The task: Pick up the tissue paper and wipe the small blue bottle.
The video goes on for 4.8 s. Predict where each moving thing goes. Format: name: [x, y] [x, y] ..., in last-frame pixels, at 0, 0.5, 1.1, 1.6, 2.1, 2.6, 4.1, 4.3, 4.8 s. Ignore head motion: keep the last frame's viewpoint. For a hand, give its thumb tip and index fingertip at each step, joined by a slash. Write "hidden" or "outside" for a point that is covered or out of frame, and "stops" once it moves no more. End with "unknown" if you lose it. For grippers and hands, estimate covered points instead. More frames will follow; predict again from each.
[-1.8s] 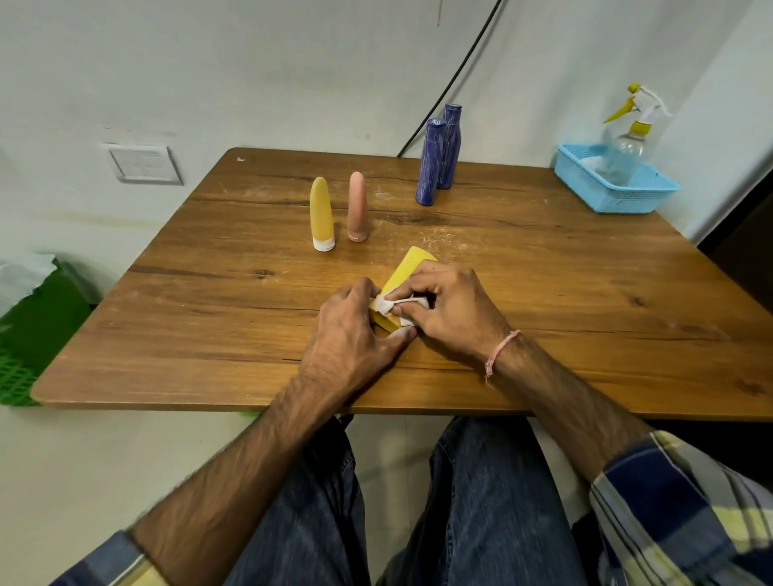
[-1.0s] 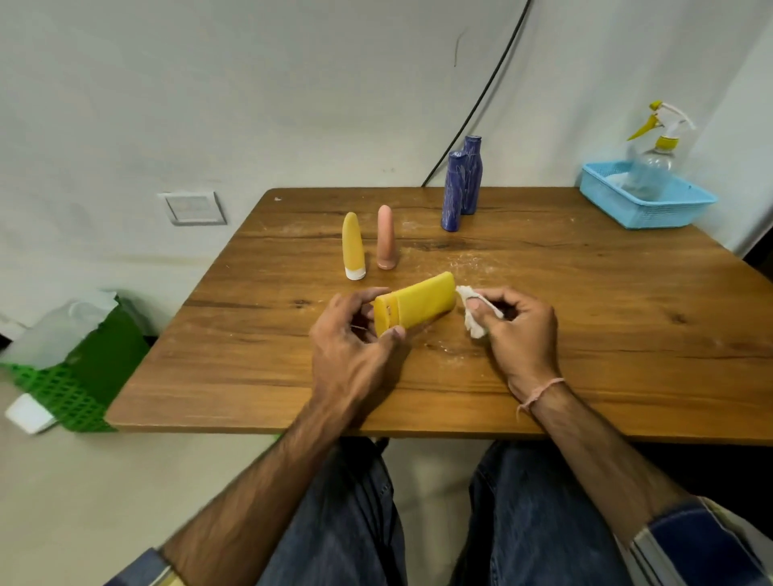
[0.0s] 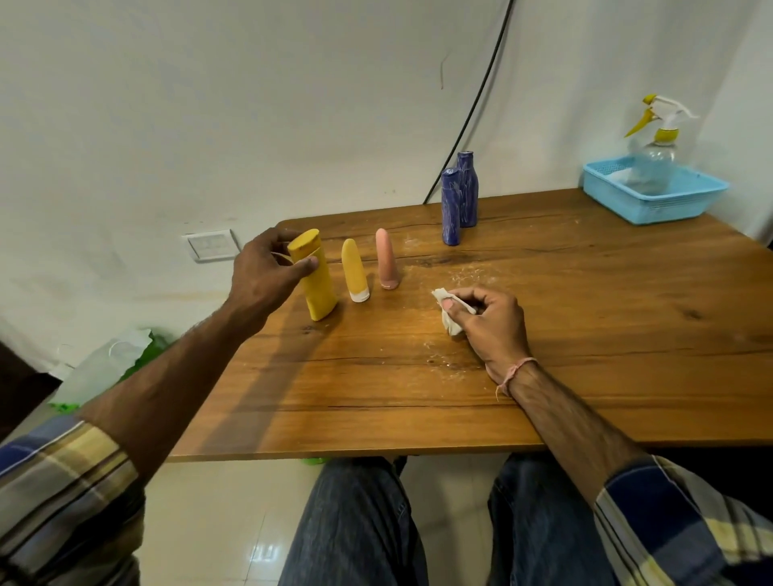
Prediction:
white tissue paper: [449, 309] [460, 305] [459, 302] [507, 288] [444, 270] [430, 269] [462, 334] [446, 278] [445, 284]
small blue bottle: [451, 208] [451, 208] [456, 212] [452, 290] [440, 322] [439, 324] [433, 314] [431, 317] [428, 318]
left hand: [317, 255]/[296, 234] [449, 188]/[435, 164] [466, 196]/[456, 182] [475, 273]/[459, 245] [459, 303]/[444, 274] [454, 297]/[443, 272] [424, 268]/[428, 249] [426, 268]/[434, 248] [416, 266]/[433, 247]
right hand: [444, 301]/[445, 293] [456, 292]/[459, 285] [455, 292]/[459, 282] [508, 274]/[514, 266] [440, 268]/[435, 258] [434, 266]/[427, 256] [471, 327]/[465, 315] [453, 283]/[456, 263] [447, 296]/[451, 253]

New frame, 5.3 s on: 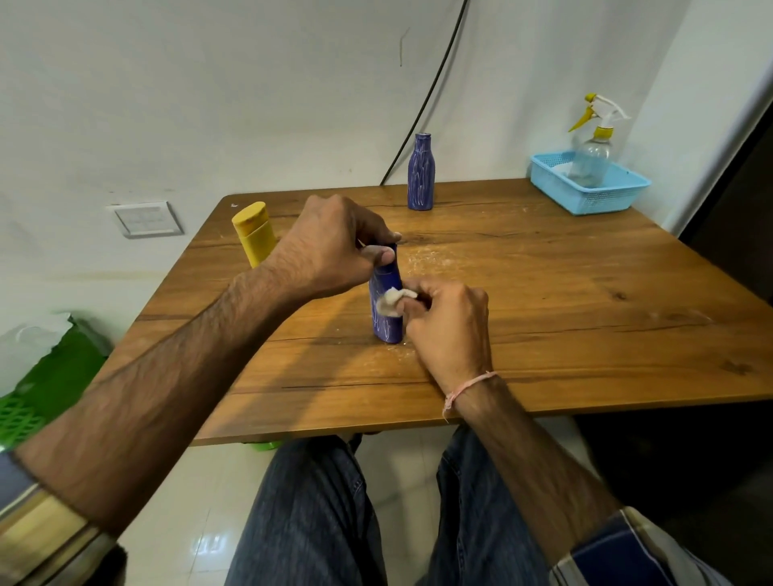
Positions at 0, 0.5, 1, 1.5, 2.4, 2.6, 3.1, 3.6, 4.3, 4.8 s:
white tissue paper: [393, 301] [388, 312] [387, 286] [400, 263] [387, 301] [382, 325] [390, 324] [404, 325] [401, 320] [405, 308]
left hand: [389, 245]/[395, 229] [384, 247]/[396, 231] [374, 253]/[397, 237] [364, 254]/[376, 251] [373, 252]/[370, 249] [388, 255]/[375, 249] [381, 253]/[371, 249] [380, 253]/[374, 249] stops
right hand: [402, 299]/[402, 283] [384, 300]/[403, 299] [391, 290]/[403, 285] [393, 268]/[405, 266] [384, 303]/[396, 306] [383, 316]/[393, 323] [386, 308]/[399, 312] [398, 318]/[408, 317] [392, 319]/[404, 317] [404, 306]/[405, 297]

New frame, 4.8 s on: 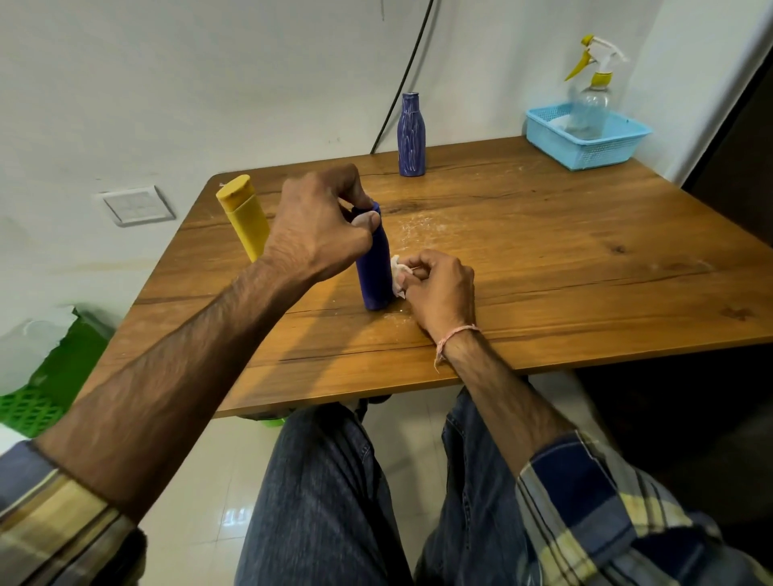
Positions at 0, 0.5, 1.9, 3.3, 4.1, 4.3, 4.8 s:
white tissue paper: [400, 275] [401, 285] [397, 286] [383, 276] [379, 251] [385, 276] [399, 311]
small blue bottle: [374, 259] [373, 259] [380, 258] [389, 247] [387, 253] [390, 253] [392, 261]
left hand: [372, 214]/[364, 210] [376, 213]/[368, 194] [359, 202]/[389, 190] [388, 214]/[383, 209] [390, 216]/[374, 215] [396, 217]/[378, 211] [398, 208]/[390, 202]
right hand: [399, 273]/[399, 264] [397, 277]/[400, 279] [400, 282]/[403, 268] [383, 275]/[393, 277] [385, 255]/[395, 266] [389, 262]/[399, 266] [399, 314]/[402, 302]

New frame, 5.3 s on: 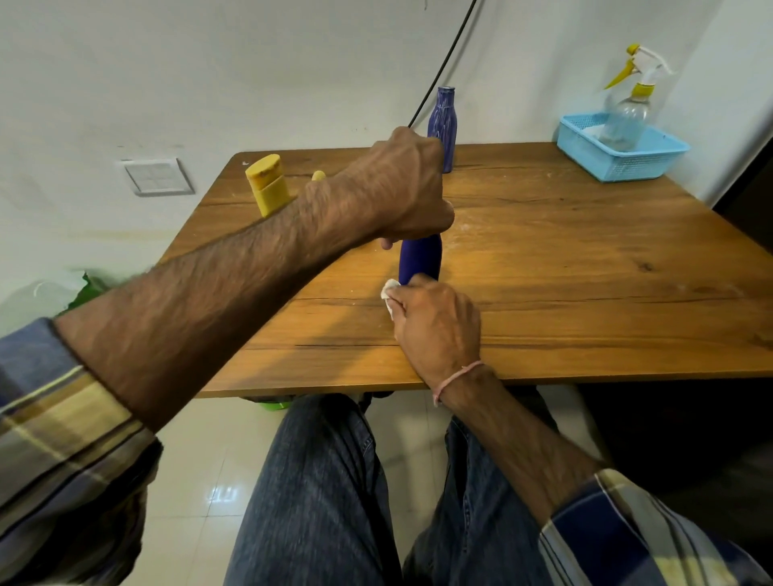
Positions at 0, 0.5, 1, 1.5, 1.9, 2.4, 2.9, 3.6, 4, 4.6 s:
white tissue paper: [390, 295] [396, 307] [396, 309] [431, 302] [439, 302] [400, 273] [390, 292] [427, 285] [427, 253] [412, 266]
left hand: [443, 195]/[419, 198] [443, 197]/[418, 197] [446, 198]/[423, 194] [426, 194]/[430, 189] [432, 200]/[423, 193] [442, 202]/[413, 201] [439, 201]/[420, 196] [421, 208]/[447, 193] [425, 213]/[454, 196] [431, 213]/[456, 199]
right hand: [389, 298]/[391, 289] [400, 311]/[394, 293] [405, 317]/[397, 295] [440, 302]/[429, 289] [437, 301]/[435, 283] [405, 288]/[417, 286] [393, 304]/[397, 292] [440, 284]/[441, 273] [440, 248]/[449, 242] [428, 265]/[440, 261]

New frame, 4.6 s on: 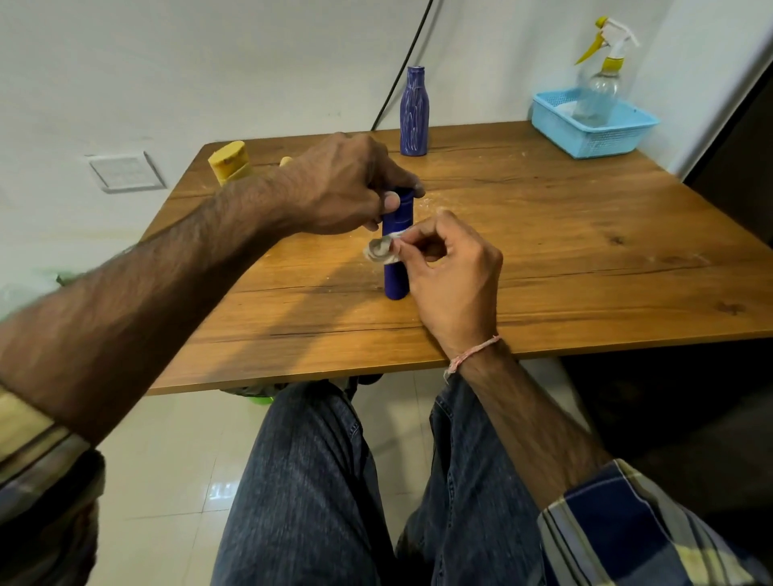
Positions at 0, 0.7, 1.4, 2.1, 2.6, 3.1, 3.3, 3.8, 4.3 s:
white tissue paper: [383, 249] [406, 284] [400, 242] [381, 282] [395, 246] [385, 254] [388, 252] [379, 227] [384, 249]
small blue bottle: [397, 244] [394, 244] [381, 252] [361, 245] [352, 232] [362, 233] [369, 234] [376, 232] [381, 232]
left hand: [398, 194]/[424, 179] [394, 194]/[418, 175] [367, 207]/[397, 177] [339, 206]/[355, 181] [324, 205]/[343, 182] [331, 201]/[367, 176] [343, 201]/[380, 178] [357, 197]/[386, 158] [350, 204]/[394, 161]
right hand: [399, 247]/[410, 243] [415, 279]/[410, 263] [398, 241]/[411, 203] [350, 301]/[381, 264] [381, 257]/[388, 246] [371, 265]/[380, 257] [374, 259]/[382, 247] [378, 228]/[388, 211] [381, 245]/[394, 231]

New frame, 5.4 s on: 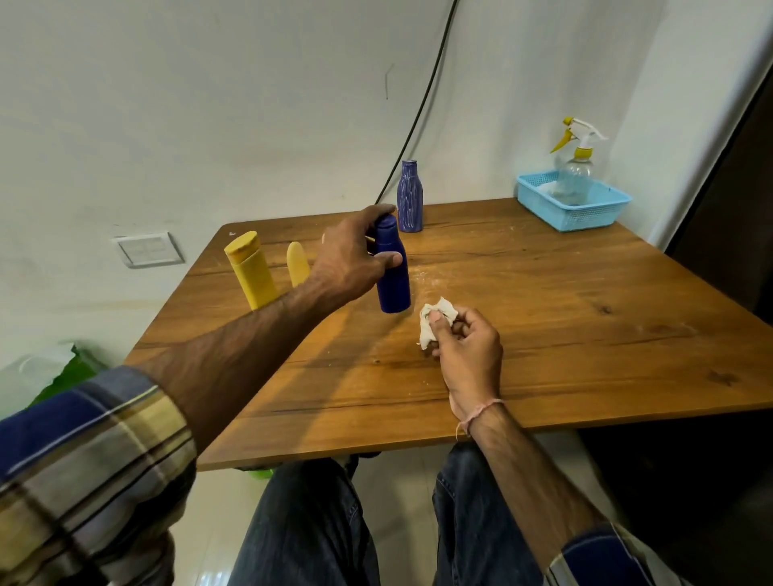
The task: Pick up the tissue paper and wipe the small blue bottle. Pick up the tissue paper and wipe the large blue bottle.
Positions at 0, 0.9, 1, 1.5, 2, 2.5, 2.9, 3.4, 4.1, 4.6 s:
white tissue paper: [435, 321] [456, 293] [457, 292] [455, 291] [470, 295] [506, 331] [484, 352] [449, 350] [452, 331] [458, 329]
large blue bottle: [409, 197] [409, 197] [409, 197] [414, 198] [467, 225] [447, 330] [417, 359] stops
left hand: [398, 257]/[390, 207] [404, 165]/[404, 148] [406, 169]/[409, 149] [413, 170]/[414, 159] [463, 190]/[468, 177] [416, 300]/[410, 281] [379, 384]/[363, 352] [378, 400]/[364, 371] [377, 396]/[360, 372] [377, 400]/[362, 378]
right hand: [433, 312]/[439, 307] [448, 298]/[456, 282] [449, 295]/[458, 278] [449, 293]/[455, 274] [467, 290]/[466, 279] [503, 326]/[500, 314] [470, 365]/[485, 332] [429, 350]/[435, 344] [447, 323]/[454, 319] [446, 324]/[451, 318]

